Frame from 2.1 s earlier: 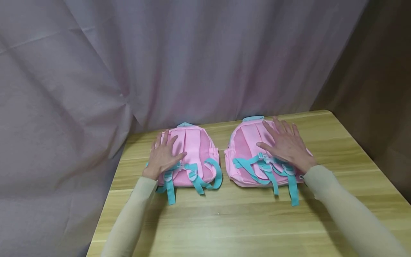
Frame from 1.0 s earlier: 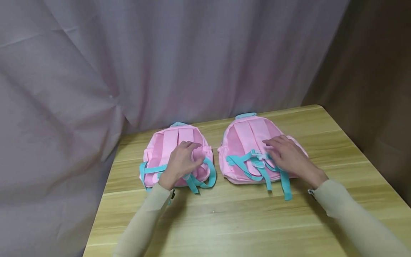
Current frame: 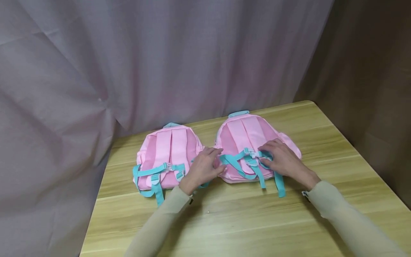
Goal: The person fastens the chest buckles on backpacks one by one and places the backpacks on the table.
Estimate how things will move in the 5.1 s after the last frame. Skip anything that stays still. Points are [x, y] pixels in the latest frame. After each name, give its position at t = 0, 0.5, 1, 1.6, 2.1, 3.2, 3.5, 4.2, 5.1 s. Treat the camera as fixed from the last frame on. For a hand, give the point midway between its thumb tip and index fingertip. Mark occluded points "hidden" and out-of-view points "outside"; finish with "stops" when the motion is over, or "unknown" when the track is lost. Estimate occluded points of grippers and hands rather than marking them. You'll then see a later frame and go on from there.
left hand: [231, 158] [242, 156] [251, 151] [254, 152] [254, 152] [256, 151] stops

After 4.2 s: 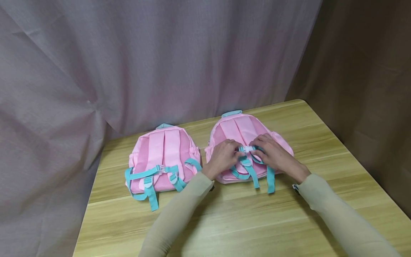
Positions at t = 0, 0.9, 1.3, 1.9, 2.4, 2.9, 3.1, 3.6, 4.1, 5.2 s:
left hand: [250, 152] [251, 153] [251, 153] [237, 152] [216, 154] [195, 153] [186, 154] [171, 158] [170, 164] [164, 165]
right hand: [257, 149] [257, 150] [257, 151] [244, 150] [223, 157] [202, 160] [197, 161] [185, 163] [175, 168] [175, 170]

